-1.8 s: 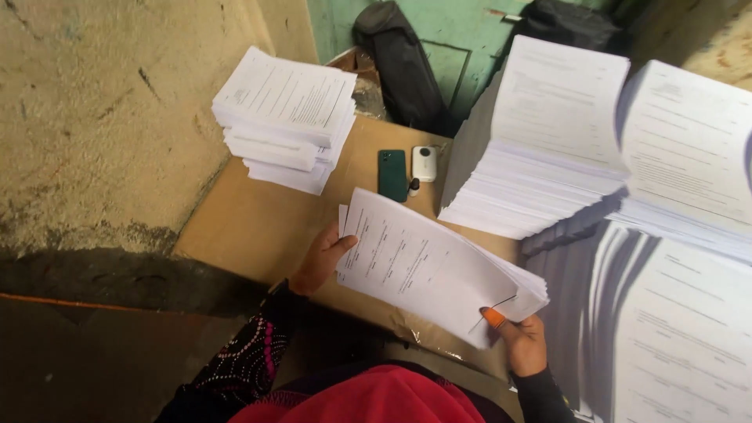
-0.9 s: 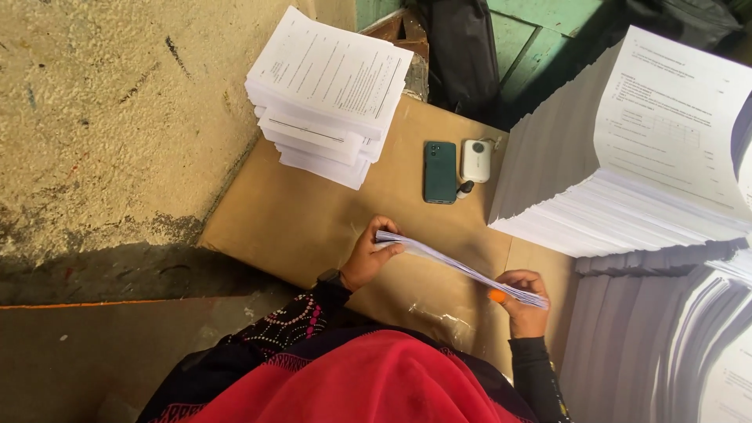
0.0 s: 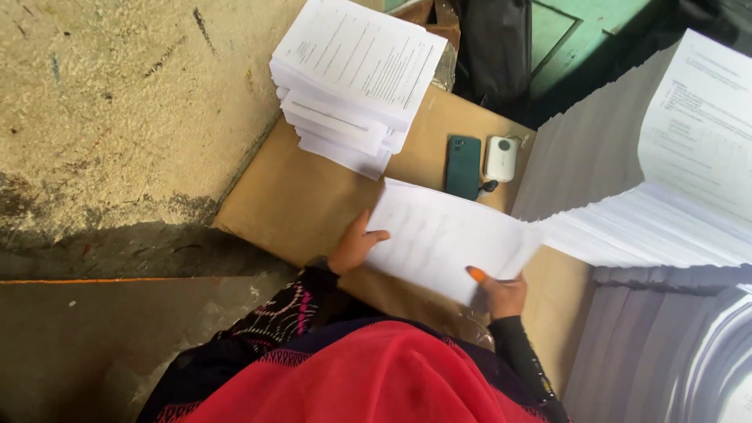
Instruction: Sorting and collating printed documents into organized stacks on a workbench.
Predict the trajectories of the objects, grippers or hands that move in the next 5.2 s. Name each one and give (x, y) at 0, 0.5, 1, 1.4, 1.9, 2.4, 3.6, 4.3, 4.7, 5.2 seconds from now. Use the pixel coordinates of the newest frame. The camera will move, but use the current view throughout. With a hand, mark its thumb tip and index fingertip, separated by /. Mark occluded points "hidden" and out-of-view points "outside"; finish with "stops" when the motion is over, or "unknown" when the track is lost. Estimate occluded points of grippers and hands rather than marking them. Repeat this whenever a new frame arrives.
set of printed sheets: (449, 241) (377, 236) (373, 237) (370, 240) (365, 241) (365, 241) (374, 237) (378, 236) (394, 242) (429, 249)
left hand: (395, 232)/(381, 218) (331, 220)/(318, 205) (326, 221)/(315, 204) (321, 217)/(303, 201) (319, 157)/(321, 157) (336, 145)/(333, 146) (313, 222)/(299, 215) (313, 221)/(307, 214) (334, 231)/(329, 224) (373, 234)/(370, 224)
right hand: (461, 273)/(490, 258) (397, 259)/(428, 248) (402, 264)/(425, 254) (411, 262)/(430, 258) (398, 196)/(408, 172) (372, 173)/(398, 153) (439, 264)/(447, 246) (414, 280)/(432, 257) (431, 278)/(455, 262) (466, 293)/(493, 279)

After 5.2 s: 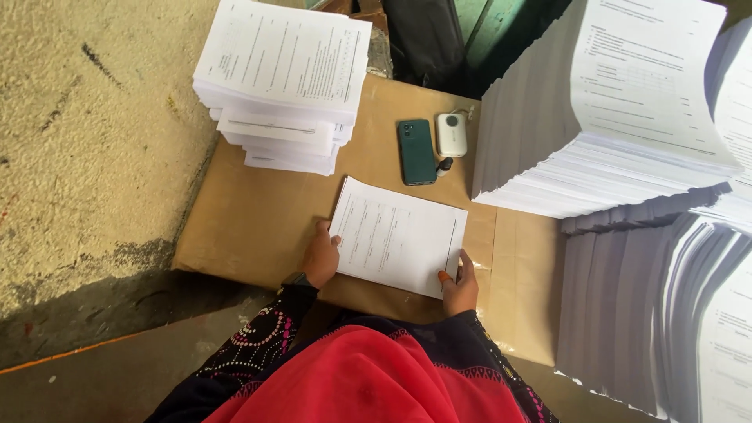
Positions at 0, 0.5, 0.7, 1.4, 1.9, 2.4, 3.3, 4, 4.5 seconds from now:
green smartphone: (416, 152) (416, 152) (416, 152) (416, 152) (415, 149) (416, 147) (412, 120) stops
small white device: (451, 134) (451, 134) (451, 134) (451, 134) (451, 134) (451, 134) (451, 134) (443, 115) (442, 118)
small black-capped bottle: (444, 166) (444, 166) (444, 166) (444, 166) (444, 166) (444, 166) (444, 166) (445, 154) (445, 145)
left hand: (334, 237)/(330, 228) (338, 227)/(331, 219) (337, 226)/(330, 217) (329, 233)/(316, 227) (296, 237)/(291, 237) (294, 233)/(290, 238) stops
right hand: (441, 273)/(464, 252) (445, 256)/(466, 236) (444, 255)/(466, 235) (439, 263)/(466, 242) (398, 192)/(417, 163) (390, 163)/(430, 134) (390, 128)/(425, 108) (432, 124)/(458, 110) (459, 155)/(453, 145)

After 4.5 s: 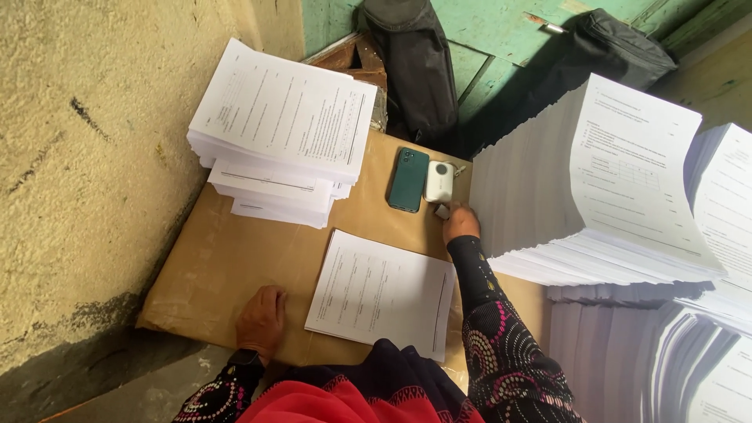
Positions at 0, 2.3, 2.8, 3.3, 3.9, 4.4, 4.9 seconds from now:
left hand: (281, 295)/(280, 297) outside outside outside outside outside outside

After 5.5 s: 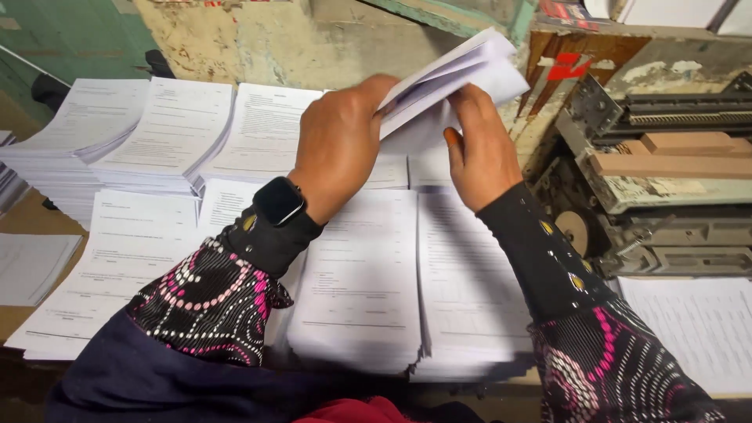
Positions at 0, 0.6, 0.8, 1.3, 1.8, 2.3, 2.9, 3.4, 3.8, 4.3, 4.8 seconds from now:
set of printed sheets: (447, 88) (355, 130) (360, 127) (359, 259) (326, 181) (238, 98) (218, 141) (221, 245) (159, 196) (98, 48) (135, 114)
left hand: (389, 108)/(401, 108) (350, 150)/(350, 149) (320, 110)/(312, 122) (375, 338)/(354, 311) (267, 174)/(270, 163) (238, 141)/(239, 144) (155, 118)/(158, 119) (204, 319)/(209, 294) (80, 183)/(86, 178) (81, 102)/(88, 105) (93, 105)/(100, 108)
right hand: (444, 138)/(444, 99) (410, 156)/(407, 142) (406, 253)/(392, 237) (409, 313)/(414, 305) (312, 308)/(322, 293) (312, 165)/(308, 160) (262, 275)/(250, 263) (264, 280)/(262, 277) (122, 320)/(129, 309) (191, 150)/(197, 145) (139, 144)/(150, 133)

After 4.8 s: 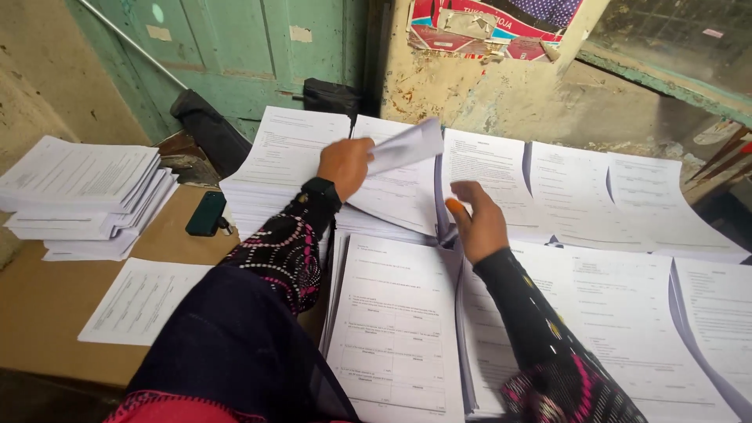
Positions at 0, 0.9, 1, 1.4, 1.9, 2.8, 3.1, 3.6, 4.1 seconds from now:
set of printed sheets: (397, 165) (406, 311) (409, 306) (390, 302) (330, 126) (292, 143) (312, 128) (321, 204) (419, 271)
left hand: (373, 156)/(369, 158) (410, 413)/(398, 376) (400, 402)/(396, 373) (357, 375)/(374, 362) (198, 142)/(214, 138) (265, 136)/(257, 145) (285, 142)/(282, 146) (332, 275)/(335, 259) (290, 246)/(302, 218)
right hand: (447, 205)/(451, 192) (446, 391)/(442, 380) (451, 403)/(445, 389) (452, 380)/(445, 368) (328, 174)/(327, 162) (328, 137)/(338, 136) (317, 133)/(310, 158) (362, 233)/(356, 232) (456, 328)/(471, 287)

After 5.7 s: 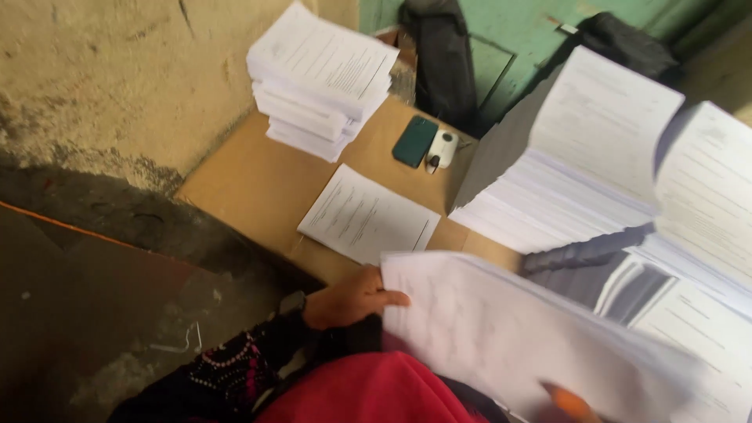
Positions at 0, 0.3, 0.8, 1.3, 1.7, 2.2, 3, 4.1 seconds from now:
set of printed sheets: (369, 219) (369, 219) (369, 219) (369, 219) (369, 219) (421, 260) (327, 204) hidden
set of printed sheets: (529, 341) (388, 254) (368, 220) (367, 218) (368, 216) (372, 224) (370, 219) hidden
left hand: (419, 297)/(418, 295) (335, 273)/(343, 264) (340, 254)/(346, 257) (347, 256)/(348, 251) (335, 279)/(335, 275) (348, 182)/(355, 169) (316, 223)/(321, 212) outside

